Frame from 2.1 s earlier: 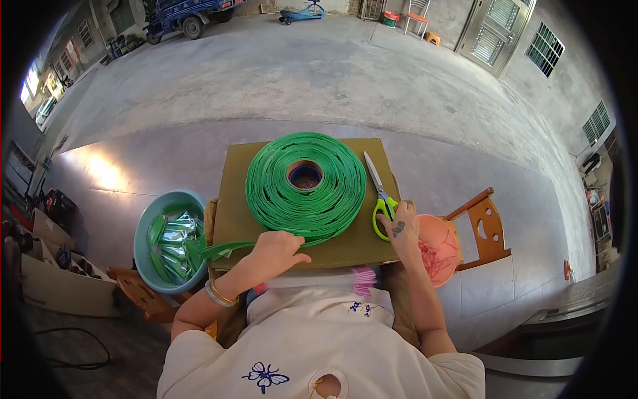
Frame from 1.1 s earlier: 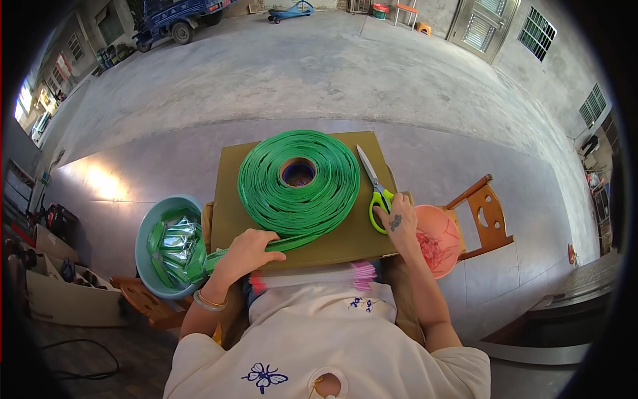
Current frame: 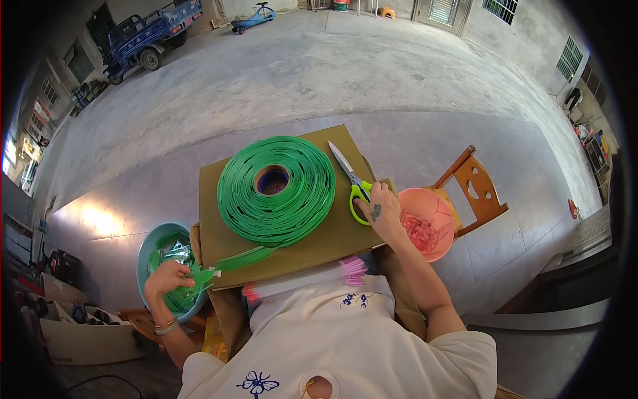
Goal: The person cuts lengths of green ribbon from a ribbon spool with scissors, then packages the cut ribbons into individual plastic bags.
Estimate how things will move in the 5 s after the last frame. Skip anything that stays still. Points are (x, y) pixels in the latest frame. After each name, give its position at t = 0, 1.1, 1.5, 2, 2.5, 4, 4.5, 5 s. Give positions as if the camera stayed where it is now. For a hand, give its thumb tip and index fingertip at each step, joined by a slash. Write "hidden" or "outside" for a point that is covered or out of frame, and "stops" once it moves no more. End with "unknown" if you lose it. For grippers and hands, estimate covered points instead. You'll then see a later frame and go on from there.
green ribbon spool: (275, 191) (248, 197) stops
scissors with lime green handles: (356, 183) (297, 151) (291, 194) (279, 216) (279, 213) (365, 182) (334, 200) (334, 200)
length of green dotted ribbon: (184, 284) (219, 222) (194, 214) (207, 221) (206, 221) (64, 214) (296, 190) (314, 170)
left hand: (193, 285)/(184, 283) (261, 138)/(267, 133) (211, 168)/(214, 172) (225, 182)/(230, 184) (228, 185)/(232, 188) unknown
right hand: (359, 201)/(374, 192) (251, 192)/(273, 193) (296, 209)/(296, 233) (293, 228)/(294, 252) (289, 230)/(299, 252) (372, 203)/(381, 196) (332, 134)/(335, 132) (355, 104)/(350, 106)

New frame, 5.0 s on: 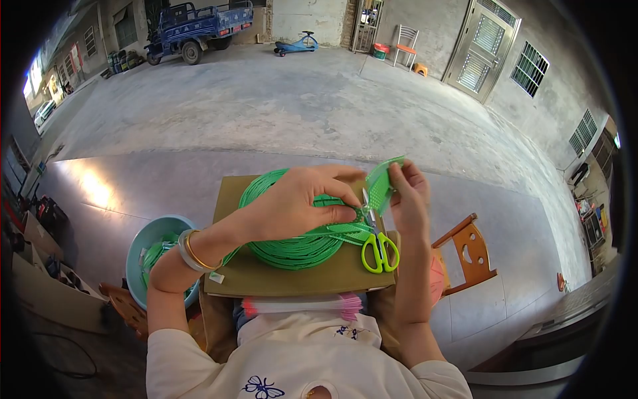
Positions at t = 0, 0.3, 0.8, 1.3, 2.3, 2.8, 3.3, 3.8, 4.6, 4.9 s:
length of green dotted ribbon: (354, 209) (333, 222) (350, 192) (358, 191) (371, 197) (354, 190) (329, 201) (375, 201) (323, 222) (279, 214)
left hand: (353, 214)/(356, 202) (357, 209)/(364, 199) (336, 181)/(344, 180) (286, 234)/(287, 230) (287, 254)/(293, 250) (308, 231)/(300, 218) (338, 166)/(331, 160) (273, 261)/(278, 256) (323, 187)/(323, 177) (450, 216)/(439, 149)
right hand: (395, 163)/(391, 163) (327, 196)/(322, 182) (398, 160)/(388, 148) (408, 158)/(396, 149) (419, 162)/(413, 159) (372, 166)/(356, 167) (329, 179)/(314, 183) (401, 172)/(397, 166) (311, 210)/(299, 214) (293, 223)/(296, 220)

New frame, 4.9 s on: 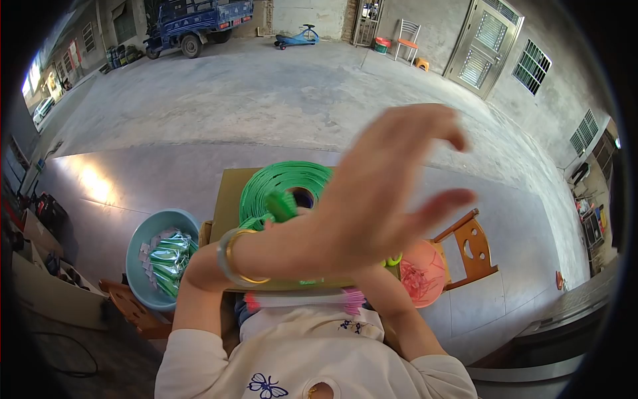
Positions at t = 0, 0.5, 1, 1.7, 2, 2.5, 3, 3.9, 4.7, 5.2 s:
length of green dotted ribbon: (283, 207) (307, 213) (329, 193) (325, 234) (350, 201) (341, 212) (354, 205) (314, 222) (361, 194) (360, 193)
left hand: (465, 210)/(455, 143) (563, 293)/(574, 265) (327, 167)/(328, 169) (325, 212)/(343, 179) (314, 211)/(321, 186) (315, 243)/(321, 238) (319, 234)/(316, 226) (308, 224)/(304, 191) (311, 299)/(309, 292) (313, 299)/(313, 297)
right hand: (298, 216)/(301, 213) (293, 237)/(294, 239) (349, 209)/(348, 175) (323, 231)/(310, 237) (354, 190)/(335, 186) (348, 197)/(323, 192) (355, 196)/(341, 190) (317, 228)/(310, 229) (359, 199)/(349, 209) (357, 199)/(347, 208)

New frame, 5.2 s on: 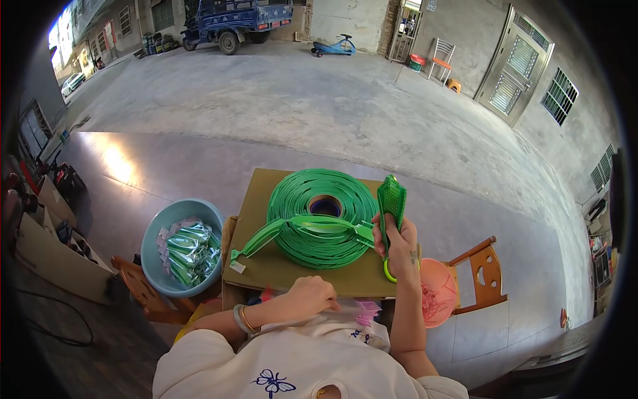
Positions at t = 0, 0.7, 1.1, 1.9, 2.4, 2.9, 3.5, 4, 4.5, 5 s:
length of green dotted ribbon: (391, 207) (375, 212) (378, 217) (335, 242) (329, 243) (327, 232) (315, 219) (320, 217) (317, 217) (322, 219)
clear plastic bag with white header: (334, 309) (365, 200) (346, 201) (294, 194) (314, 198) (316, 203) (303, 206) (316, 212) (313, 211) (320, 215)
left hand: (330, 305)/(330, 303) (333, 241)/(350, 217) (319, 233)/(332, 214) (316, 227)/(325, 200) (315, 242)/(338, 233) (314, 239)/(333, 228) (317, 235)/(329, 222) (338, 255)/(342, 217) (338, 249)/(329, 214) (337, 256)/(330, 221)
right hand: (387, 213)/(376, 220) (374, 216)/(364, 221) (375, 215)/(363, 219) (331, 234)/(323, 244) (324, 241)/(319, 253) (332, 238)/(320, 249) (337, 242)/(338, 230) (336, 251)/(341, 234) (346, 254)/(347, 245) (345, 265)/(349, 256)

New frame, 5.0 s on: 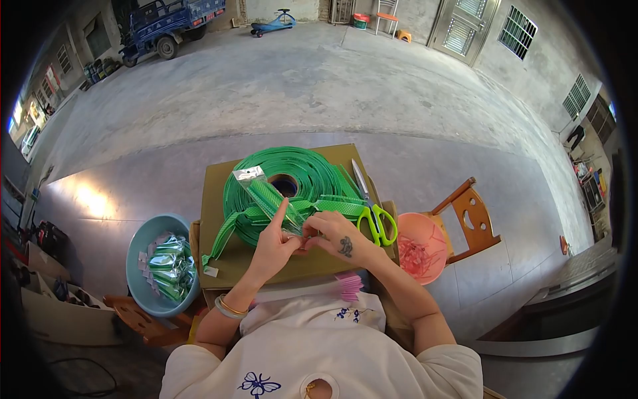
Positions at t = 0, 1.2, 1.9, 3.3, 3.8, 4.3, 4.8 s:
length of green dotted ribbon: (273, 202) (266, 201) (268, 202) (301, 209) (304, 209) (300, 217) (300, 215)
clear plastic bag with white header: (269, 199) (263, 199) (265, 201) (299, 205) stops
left hand: (298, 237)/(284, 202) (291, 233)/(281, 203) (291, 235)/(284, 204) (289, 243)/(292, 209) (303, 249)/(310, 240) (301, 256)/(298, 251) (293, 246)/(290, 248)
right hand: (309, 245)/(310, 235) (399, 263)/(400, 260) (421, 245)/(421, 245) (323, 233)/(313, 210) (320, 244)/(316, 225) (321, 255)/(321, 249) (316, 244)/(320, 248)

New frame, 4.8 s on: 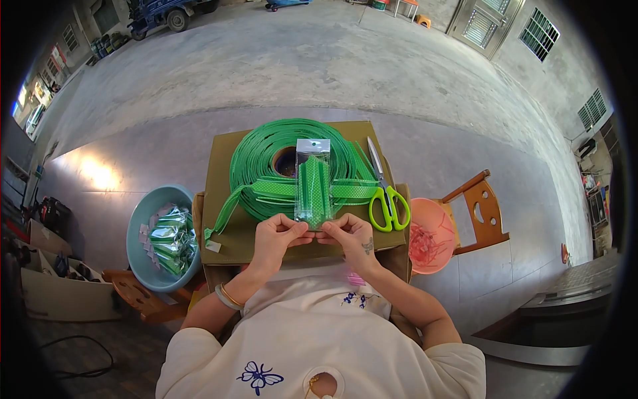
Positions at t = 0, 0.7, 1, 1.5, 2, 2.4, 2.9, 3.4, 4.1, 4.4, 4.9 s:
length of green dotted ribbon: (313, 192) (310, 191) (307, 191) (327, 180) (199, 150) (170, 235) (166, 234) hidden hidden hidden hidden
clear plastic bag with white header: (313, 186) (310, 185) (306, 184) (327, 170) (193, 143) (167, 235) (164, 234) hidden hidden hidden hidden
left hand: (303, 224)/(299, 226) (302, 224)/(297, 229) (302, 224)/(297, 230) (302, 217)/(302, 220) (216, 183)/(221, 177) (157, 238)/(148, 236) (362, 199)/(371, 165) (202, 86)/(182, 69) (164, 208)/(149, 197) (257, 235)/(248, 218) (241, 245)/(233, 236)
right hand: (327, 223)/(331, 228) (326, 222)/(333, 220) (331, 218)/(327, 214) (332, 211)/(334, 215) (362, 191)/(352, 194) (390, 180)/(383, 180) (385, 200)/(397, 190) (381, 205)/(398, 196) (379, 205)/(396, 199) unknown

